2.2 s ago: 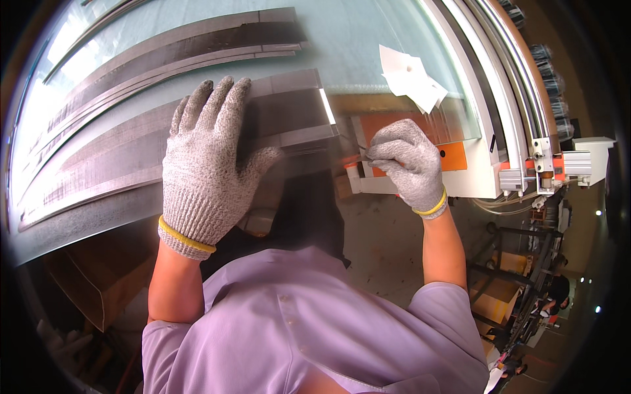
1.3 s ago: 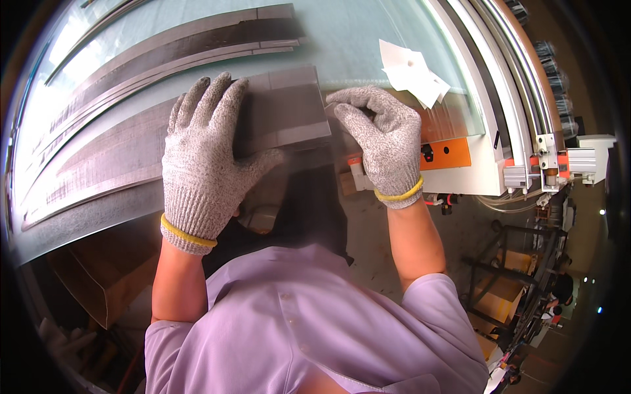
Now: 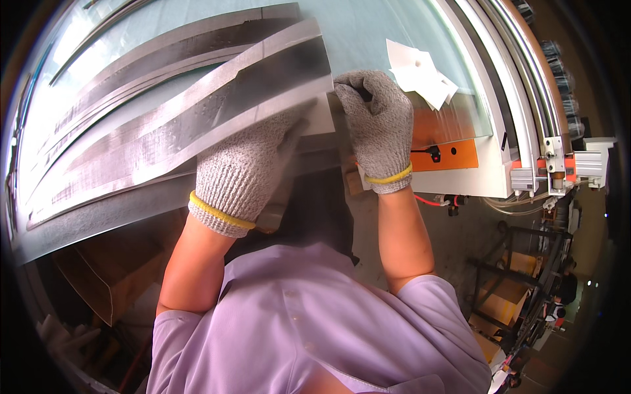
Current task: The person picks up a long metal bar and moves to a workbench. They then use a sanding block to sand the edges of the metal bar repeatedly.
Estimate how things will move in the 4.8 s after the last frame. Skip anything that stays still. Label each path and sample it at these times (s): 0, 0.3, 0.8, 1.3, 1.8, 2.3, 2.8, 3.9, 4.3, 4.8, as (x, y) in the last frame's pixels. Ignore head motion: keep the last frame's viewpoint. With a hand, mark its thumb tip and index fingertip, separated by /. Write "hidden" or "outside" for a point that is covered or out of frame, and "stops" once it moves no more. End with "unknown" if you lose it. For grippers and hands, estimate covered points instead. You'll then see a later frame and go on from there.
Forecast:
small flat dark sanding tool: (334, 87) (335, 84) (329, 90) (328, 93) (325, 96) (330, 93) stops
left hand: (294, 129)/(298, 103) (296, 128)/(289, 115) (284, 131)/(292, 106) (274, 131)/(282, 108) (274, 132)/(283, 109) (274, 130)/(281, 108) (273, 130)/(280, 107) (269, 132)/(277, 110) stops
right hand: (342, 89)/(343, 86) (343, 89)/(342, 89) (341, 96)/(344, 91) (335, 97)/(339, 94) (333, 113)/(333, 101) (339, 101)/(342, 91) (338, 102)/(340, 92) (334, 96)/(339, 92) stops

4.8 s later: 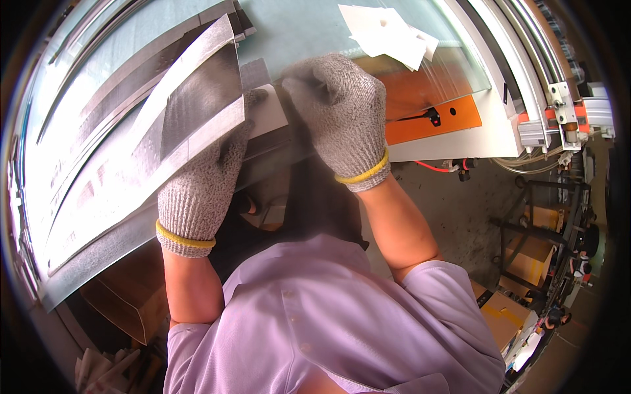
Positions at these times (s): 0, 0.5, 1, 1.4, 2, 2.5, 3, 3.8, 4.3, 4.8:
long thin metal strip: (144, 152) (144, 152) (143, 153) (143, 154) (129, 167) (133, 169) (132, 167) (136, 163) (131, 163) (126, 162)
white paper slip: (264, 111) (264, 111) (264, 111) (264, 111) (259, 109) (252, 113) (345, 27) (377, 34) stops
small flat dark sanding tool: (278, 81) (274, 83) (276, 81) (274, 83) (298, 75) (318, 69) (318, 69) (320, 126) (299, 120) (285, 101)
left hand: (235, 137)/(239, 112) (234, 137)/(239, 112) (235, 135)/(239, 109) (237, 135)/(239, 110) (204, 114)/(199, 72) (203, 114)/(201, 78) (211, 110)/(200, 86) (269, 152)/(239, 83) unknown
right hand: (289, 85)/(293, 77) (287, 86)/(292, 80) (290, 83)/(293, 79) (288, 85)/(292, 79) (289, 77)/(293, 80) (285, 134)/(284, 119) (389, 38)/(382, 26) (345, 121)/(341, 112) (325, 113)/(320, 101) (314, 99)/(310, 86)

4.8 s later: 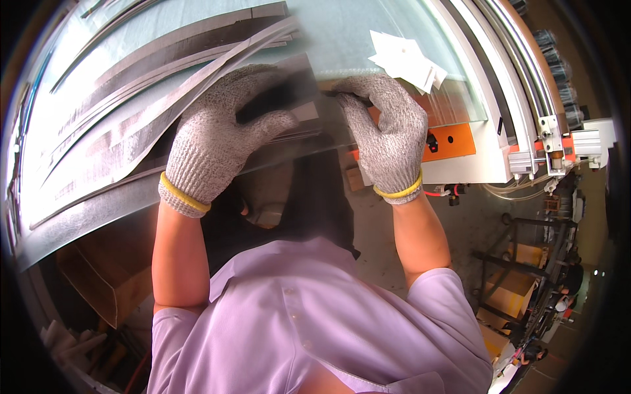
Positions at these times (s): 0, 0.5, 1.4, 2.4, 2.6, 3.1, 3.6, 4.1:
long thin metal strip: (158, 118) (156, 113) (153, 117) (169, 125) (169, 124) (170, 125) (170, 126) (166, 121)
long thin metal strip: (163, 149) (163, 149) (160, 134) (172, 143) (172, 143) (172, 143) (172, 144) (169, 137)
small flat dark sanding tool: (330, 93) (330, 90) hidden (318, 85) (318, 85) (319, 87) (318, 89) hidden
left hand: (290, 123)/(273, 76) (279, 115)/(268, 81) (273, 104)/(260, 76) (272, 117)/(277, 96) (270, 119)/(278, 94) (268, 123)/(278, 100) (269, 125)/(276, 102) (262, 113)/(249, 73)
right hand: (343, 101)/(343, 89) (344, 98)/(342, 86) (316, 64)/(309, 46) (327, 91)/(325, 85) (327, 93)/(326, 84) (328, 92)/(326, 87) (331, 97)/(328, 87) (325, 93)/(319, 82)

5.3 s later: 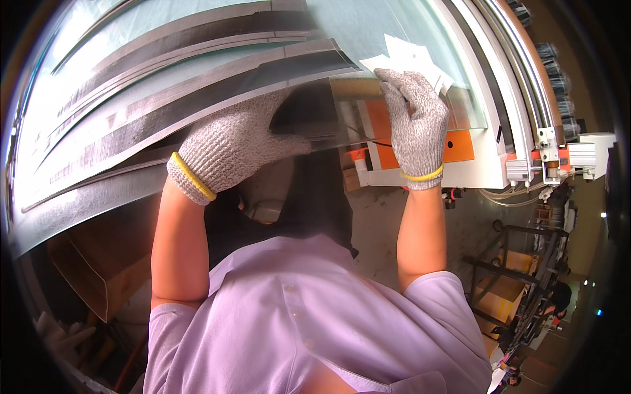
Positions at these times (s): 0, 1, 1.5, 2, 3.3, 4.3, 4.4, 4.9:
long thin metal strip: (170, 115) (167, 112) (170, 109) (173, 103) (179, 104) stops
long thin metal strip: (168, 147) (168, 147) (180, 132) (177, 118) hidden hidden hidden hidden
left hand: (306, 148)/(302, 74) (314, 142)/(296, 61) (303, 136)/(309, 106) (300, 114)/(308, 93) stops
right hand: (387, 83)/(383, 68) (345, 88)/(345, 75) (348, 63)/(346, 45) (342, 89)/(341, 78) (342, 86)/(341, 78) (342, 88)/(340, 82) (342, 88)/(339, 82) (343, 93)/(334, 79)

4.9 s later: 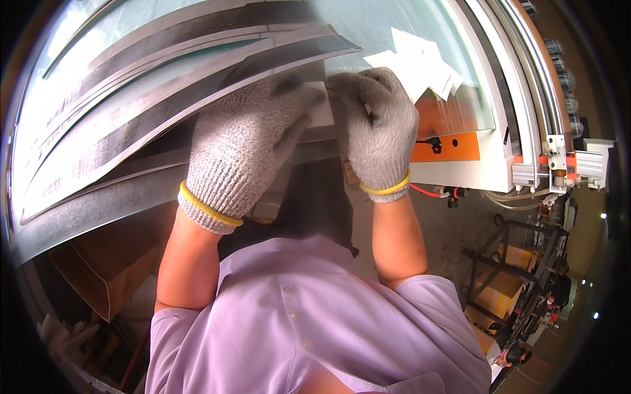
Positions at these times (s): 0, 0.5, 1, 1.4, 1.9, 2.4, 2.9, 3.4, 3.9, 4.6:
long thin metal strip: (166, 110) (160, 108) (159, 109) (161, 107) (161, 112) (157, 109) (158, 111) (152, 111) (156, 109) (156, 107)
white paper slip: (314, 106) (314, 106) (301, 103) (302, 101) (285, 116) (288, 134) (397, 70) (407, 74) stops
small flat dark sanding tool: (330, 84) (349, 72) hidden hidden hidden hidden hidden (342, 66) (339, 80) (333, 81)
left hand: (296, 120)/(308, 95) (297, 120)/(291, 76) (302, 120)/(289, 63) (307, 124)/(290, 62) (281, 155)/(256, 75) (281, 151)/(254, 66) (282, 135)/(246, 62) (286, 139)/(270, 71) (280, 140)/(283, 80) (279, 138)/(280, 81)
right hand: (346, 93)/(336, 78) (357, 91)/(352, 78) (341, 118)/(324, 97) (328, 93)/(333, 85) (332, 121)/(332, 116) (334, 125)/(335, 128) (401, 79)/(402, 68) (343, 88)/(336, 73) (358, 83)/(357, 76) (344, 89)/(341, 79)

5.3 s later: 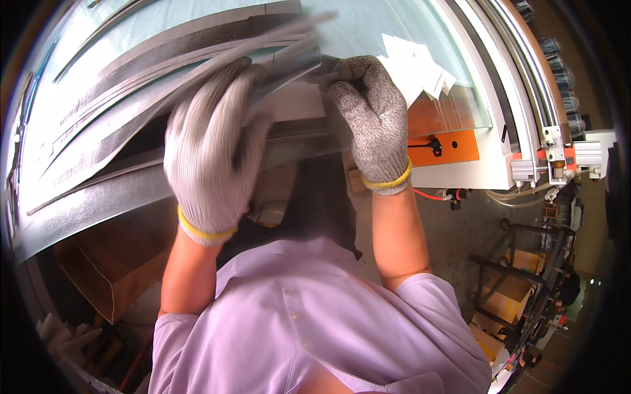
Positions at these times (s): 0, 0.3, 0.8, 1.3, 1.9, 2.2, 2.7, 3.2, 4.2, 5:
long thin metal strip: (163, 100) (170, 115) (166, 102) (167, 103) (168, 103) (169, 102) (168, 102) (167, 103) (166, 103) (164, 113)
long thin metal strip: (160, 131) (178, 138) (171, 114) hidden hidden hidden hidden hidden hidden hidden
white paper slip: (292, 101) (292, 101) (292, 101) (292, 101) (292, 101) (292, 101) (292, 101) (305, 98) (301, 97) (277, 100)
small flat dark sanding tool: (323, 77) (343, 73) (322, 77) (321, 77) (323, 80) (322, 81) hidden hidden hidden hidden
left hand: (259, 115)/(254, 81) (290, 123)/(290, 104) (291, 111)/(297, 88) (290, 111)/(297, 88) (293, 113)/(298, 89) (293, 111)/(299, 88) (294, 114)/(295, 85) (295, 115)/(290, 81) (296, 114)/(285, 74) (282, 144)/(254, 78)
right hand: (327, 90)/(327, 71) (350, 73)/(349, 68) (335, 81)/(335, 72) (334, 82)/(331, 76) (338, 84)/(336, 80) (335, 88)/(333, 82) (348, 87)/(340, 73) (337, 99)/(318, 83) (326, 85)/(327, 81) (328, 97)/(338, 81)

